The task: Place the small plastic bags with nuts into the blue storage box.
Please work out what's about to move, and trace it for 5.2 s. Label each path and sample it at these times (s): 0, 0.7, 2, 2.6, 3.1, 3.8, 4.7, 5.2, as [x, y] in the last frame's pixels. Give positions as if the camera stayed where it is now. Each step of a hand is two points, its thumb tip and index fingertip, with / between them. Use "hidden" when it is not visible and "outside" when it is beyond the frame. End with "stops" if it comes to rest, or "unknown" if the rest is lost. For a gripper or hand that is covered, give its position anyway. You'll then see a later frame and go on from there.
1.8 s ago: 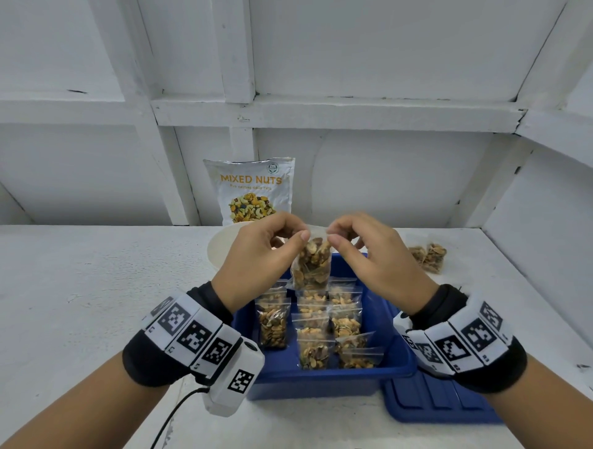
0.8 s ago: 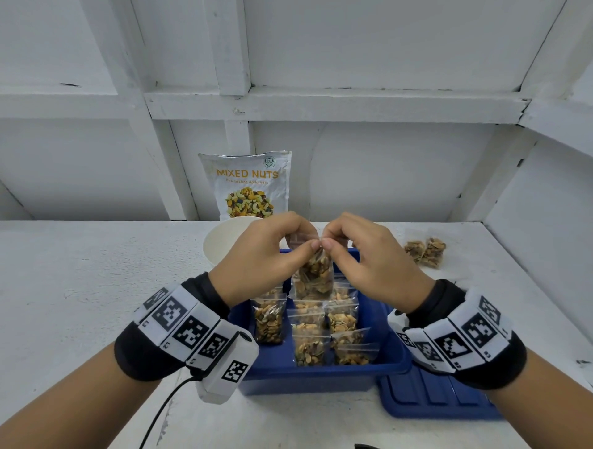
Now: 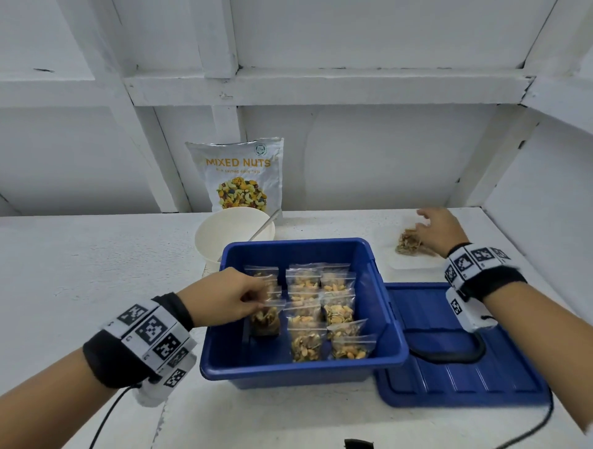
small clear bag of nuts: [409, 243] [405, 234] [322, 238] [316, 251] [310, 252] [302, 268] [261, 348] [261, 346]
small clear bag of nuts: [427, 248] [427, 248] [427, 248] [427, 248] [427, 248] [427, 248] [429, 239] [365, 219]
left hand: [265, 301]/[264, 302] [271, 298]/[269, 294] [302, 215]/[308, 215] [308, 219]/[306, 219] [307, 218]/[301, 224] [301, 242]/[299, 247] [264, 323]/[262, 322] [289, 218]/[296, 216]
right hand: [419, 224]/[419, 212] [412, 221]/[409, 225] [335, 215]/[333, 219] [329, 222]/[327, 226] [317, 225]/[315, 228] [316, 239]/[309, 237] [441, 221]/[437, 225] [371, 188]/[369, 193]

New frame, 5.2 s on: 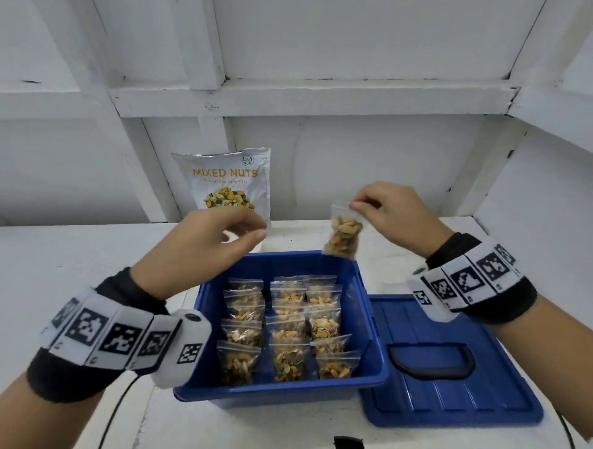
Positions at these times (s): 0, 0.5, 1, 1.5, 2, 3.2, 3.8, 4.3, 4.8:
small clear bag of nuts: [344, 232] [299, 278] [300, 292] [286, 291] [272, 293] [269, 318] [253, 363] [261, 362] [261, 362]
left hand: [265, 232]/[272, 230] [297, 240]/[297, 244] [290, 258]/[295, 251] [281, 257]/[286, 256] [274, 253]/[278, 258] [275, 292]/[272, 297] [253, 343]/[252, 343] [271, 318]/[266, 315] [202, 274]/[202, 260]
right hand: [353, 200]/[352, 204] [316, 248]/[312, 246] [321, 256]/[321, 263] [309, 257]/[307, 259] [293, 263]/[293, 255] [346, 285]/[340, 259] [349, 295]/[349, 260] [353, 293]/[353, 261] [404, 392]/[404, 335]

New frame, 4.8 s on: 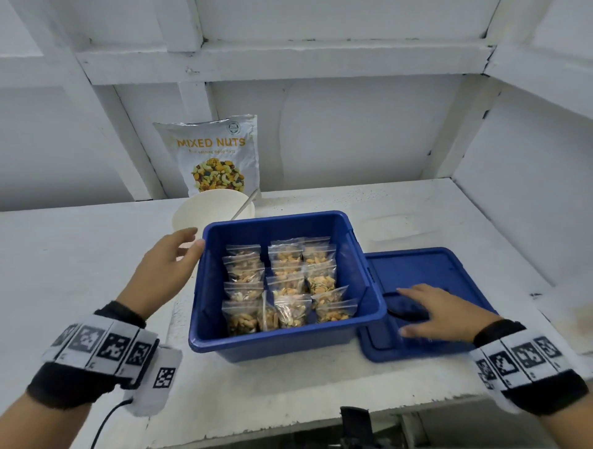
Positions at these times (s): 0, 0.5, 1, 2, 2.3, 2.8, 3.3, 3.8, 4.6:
blue storage box: [283, 285] [283, 285] [283, 285] [283, 285] [283, 285] [283, 285] [292, 328] [307, 266] [349, 149]
blue lid with black handle: [426, 301] [446, 290] [353, 243] [284, 265] [286, 264] [280, 270] [284, 273] [304, 203] [348, 126]
left hand: [203, 239]/[200, 227] [202, 248]/[211, 235] [205, 242]/[213, 234] [215, 259]/[208, 231] [212, 255]/[211, 233] [204, 264]/[203, 235] [206, 269]/[207, 249] [220, 196]/[220, 186] [292, 127]/[287, 114]
right hand: [397, 332]/[395, 285] [428, 344]/[420, 287] [343, 304]/[331, 233] [362, 243]/[367, 249] [366, 243]/[369, 255] [354, 252]/[358, 248] [355, 256]/[352, 249] [387, 195]/[376, 201] [404, 123]/[400, 122]

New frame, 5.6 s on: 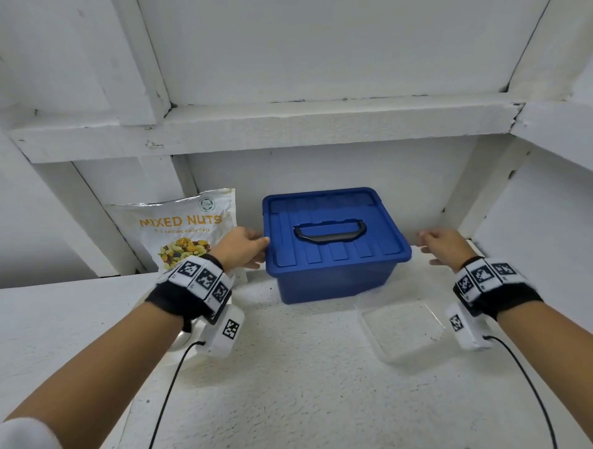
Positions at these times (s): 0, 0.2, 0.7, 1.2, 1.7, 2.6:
clear plastic container: [404, 324] [404, 324] [346, 327] [336, 331] stops
mixed nuts pouch: [179, 233] [179, 233] [179, 233] [179, 233] [183, 240] [210, 238]
white bowl with metal spoon: [185, 338] [185, 338] [185, 338] [185, 338] [178, 321] [213, 320]
left hand: [267, 236]/[267, 239] [252, 247]/[255, 247] [193, 275]/[201, 278] [126, 291]/[140, 286] [139, 311]/[144, 302] [170, 305]/[173, 299]
right hand: [422, 234]/[418, 242] [433, 279]/[438, 274] [387, 310]/[380, 306] [326, 278]/[334, 294] [223, 203]/[227, 192] [256, 199]/[262, 186]

